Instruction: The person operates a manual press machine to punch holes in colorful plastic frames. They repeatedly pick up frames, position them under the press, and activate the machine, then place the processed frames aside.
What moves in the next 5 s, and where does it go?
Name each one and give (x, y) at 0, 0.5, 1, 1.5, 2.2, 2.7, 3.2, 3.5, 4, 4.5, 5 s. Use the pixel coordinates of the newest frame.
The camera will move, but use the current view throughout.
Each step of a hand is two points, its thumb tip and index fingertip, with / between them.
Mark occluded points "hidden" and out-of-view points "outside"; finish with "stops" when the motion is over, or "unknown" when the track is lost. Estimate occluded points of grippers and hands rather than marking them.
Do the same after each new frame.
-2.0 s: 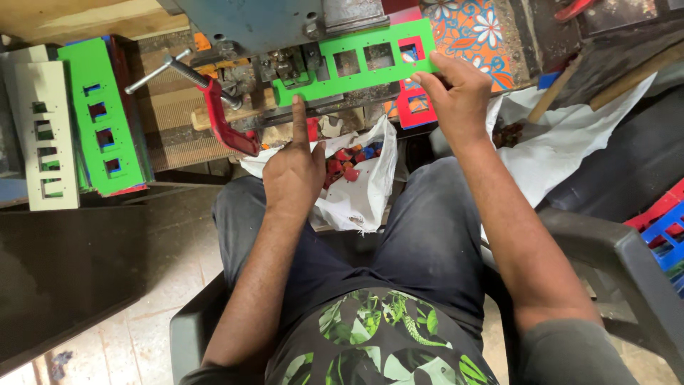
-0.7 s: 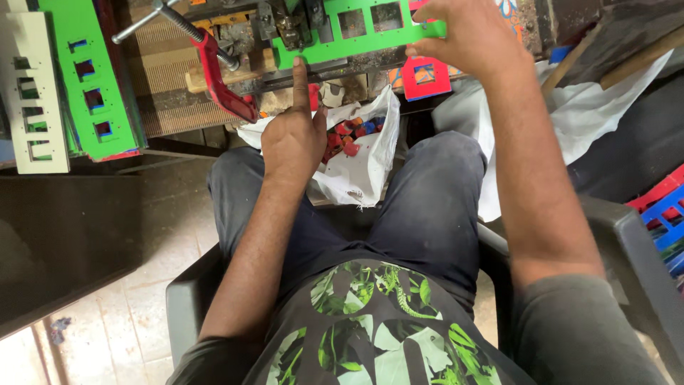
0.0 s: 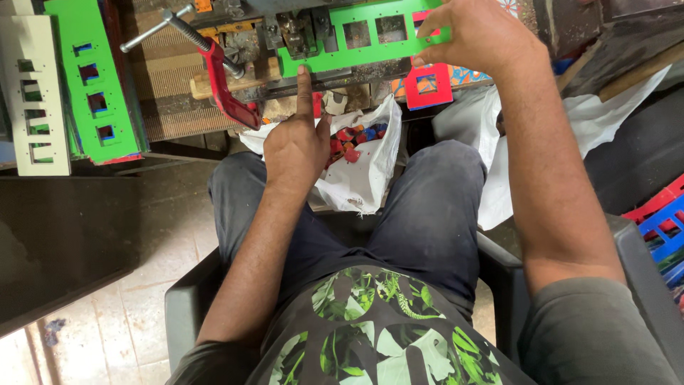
green plastic frame: (366, 36) (375, 37) outside outside outside stops
red plastic frame: (426, 77) (426, 77) (426, 77) (426, 77) (429, 35) (476, 71) (419, 52) (408, 31) (370, 36) stops
left hand: (327, 118)/(295, 68) (323, 123)/(302, 84) (305, 112)/(298, 101) (312, 136)/(304, 127) (341, 161)/(337, 143) (354, 135)/(363, 118) (342, 91)/(338, 90) (353, 107)/(338, 63) (327, 118)/(298, 70) stops
right hand: (420, 62)/(427, 34) (431, 69)/(436, 40) outside outside (402, 97)/(442, 72) (505, 161)/(513, 136) (478, 86)/(485, 60) (472, 50)/(488, 14) (433, 52)/(450, 20) stops

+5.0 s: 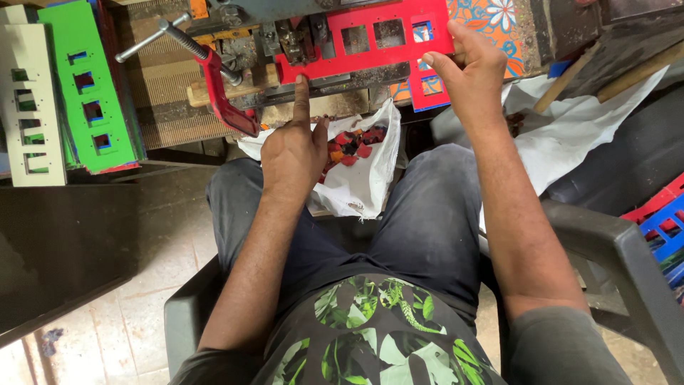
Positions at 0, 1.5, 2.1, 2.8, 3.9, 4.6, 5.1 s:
red plastic frame: (363, 40) (365, 39) (557, 164) outside hidden hidden hidden
red plastic frame: (427, 81) (427, 81) (427, 81) (427, 81) (504, 55) (400, 35) (362, 39)
left hand: (325, 124)/(295, 75) (324, 122)/(296, 74) (350, 172)/(349, 161) (327, 170)/(327, 159) (366, 154)/(359, 124) (339, 111)/(327, 68) (320, 122)/(297, 73)
right hand: (426, 56)/(446, 21) (426, 69)/(419, 36) (582, 220)/(614, 205) outside (520, 137)/(528, 117) (463, 58)/(467, 31) (436, 59)/(446, 28)

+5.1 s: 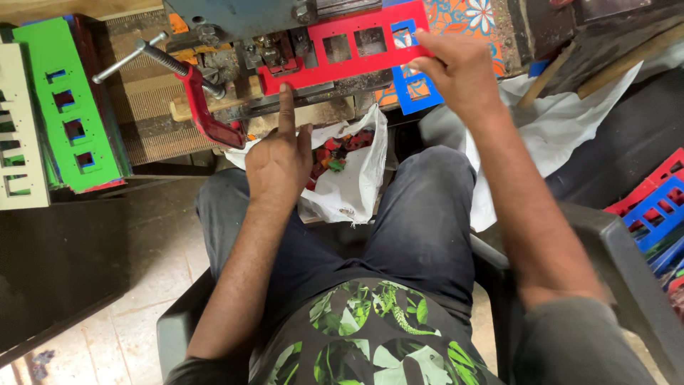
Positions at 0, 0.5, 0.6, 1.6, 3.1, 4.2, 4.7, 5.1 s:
red plastic frame: (345, 48) (347, 47) (347, 45) (348, 48) (560, 147) outside hidden hidden
blue plastic frame: (414, 77) (414, 77) (414, 77) (414, 77) (414, 77) (414, 77) (441, 50) (408, 88)
left hand: (307, 130)/(282, 83) (302, 131)/(276, 84) (302, 131)/(276, 86) (304, 131)/(277, 85) (341, 177)/(339, 165) (327, 183)/(325, 169) (335, 179)/(332, 164) (331, 150)/(316, 115)
right hand: (419, 64)/(427, 34) (411, 62)/(422, 33) (413, 65)/(423, 32) (409, 71)/(417, 36) (580, 205)/(610, 189) (443, 110)/(485, 81) (455, 89)/(455, 88) (475, 149)/(479, 119)

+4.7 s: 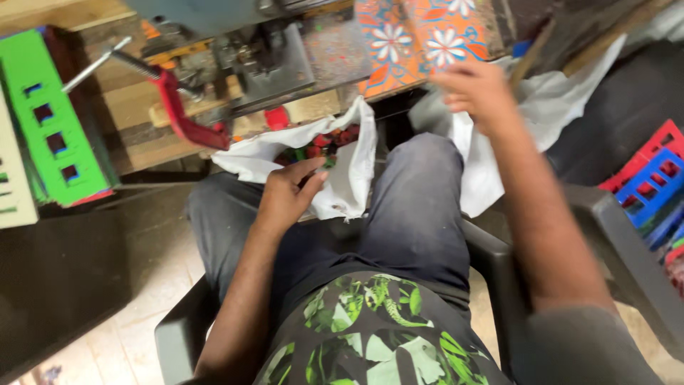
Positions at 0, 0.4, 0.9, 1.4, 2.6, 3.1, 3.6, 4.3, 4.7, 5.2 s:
blue plastic frame: (419, 37) (387, 78) (357, 34) (321, 40) (319, 41) (315, 40) (314, 39) (372, 72) (527, 150) outside
left hand: (324, 175)/(320, 160) (317, 146)/(299, 112) (305, 125)/(284, 79) (284, 134)/(249, 87) (285, 135)/(249, 88) (284, 136)/(250, 88) (282, 135)/(249, 88) (279, 153)/(271, 140) (306, 136)/(287, 104) (319, 167)/(313, 153)
right hand: (438, 77)/(438, 75) (461, 135)/(462, 105) (431, 54)/(430, 28) (392, 53)/(401, 19) (395, 57)/(402, 14) (392, 61)/(387, 32) (391, 63)/(384, 34) (445, 98)/(439, 67) (554, 202)/(576, 181) outside

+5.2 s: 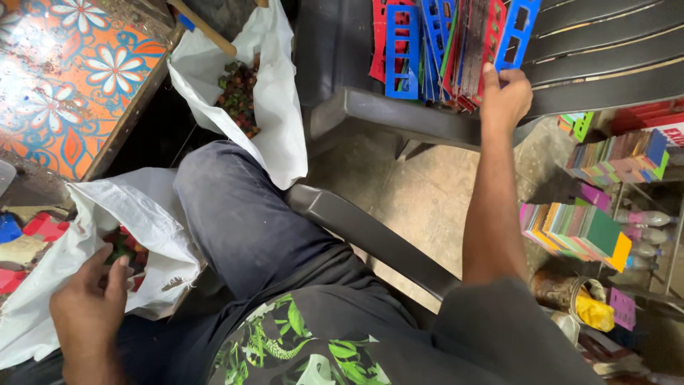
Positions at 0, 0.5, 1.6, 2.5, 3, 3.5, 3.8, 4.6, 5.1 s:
blue plastic frame: (519, 27) (492, 37) hidden hidden hidden (467, 62) stops
green-topped stack of plastic frames: outside outside outside outside outside outside (30, 209) outside outside
left hand: (125, 261)/(108, 253) (122, 285)/(106, 278) outside outside outside (82, 358)/(48, 350) (119, 158)/(133, 144) (167, 252)/(173, 242) (165, 254)/(166, 245)
right hand: (482, 65)/(496, 74) (454, 94)/(470, 99) (321, 86)/(325, 74) (57, 340)/(37, 323) outside (203, 286)/(163, 272) (234, 161)/(218, 149) (119, 53)/(141, 39) (52, 87)/(43, 5)

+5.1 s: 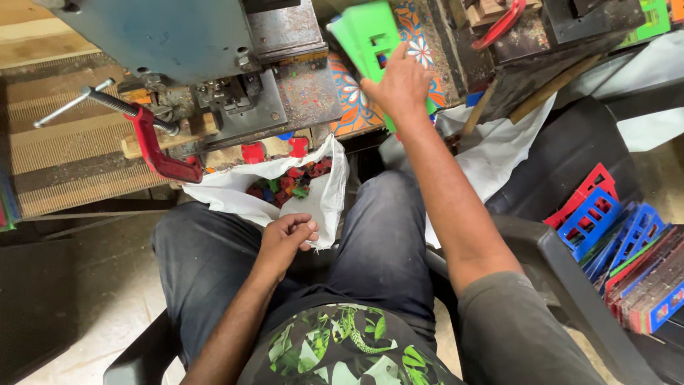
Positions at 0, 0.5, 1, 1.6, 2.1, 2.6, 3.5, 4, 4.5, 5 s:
green-topped stack of plastic frames: (387, 62) (365, 75) stops
green plastic frame: (379, 45) (392, 49) (378, 154) (345, 105) (339, 94) (334, 82) (299, 83) stops
left hand: (314, 224)/(312, 216) (317, 219)/(317, 212) (309, 169)/(324, 162) (287, 137)/(297, 134) (278, 154)/(265, 132) (284, 154)/(269, 119) (258, 163)/(230, 122) stops
right hand: (358, 82)/(402, 43) (393, 103)/(423, 59) (429, 190)/(431, 163) (409, 120)/(412, 99) (397, 106)/(402, 78) (393, 97)/(402, 67) (356, 97)/(368, 67) (356, 97)/(368, 67) (355, 97)/(365, 68) (354, 107)/(351, 80)

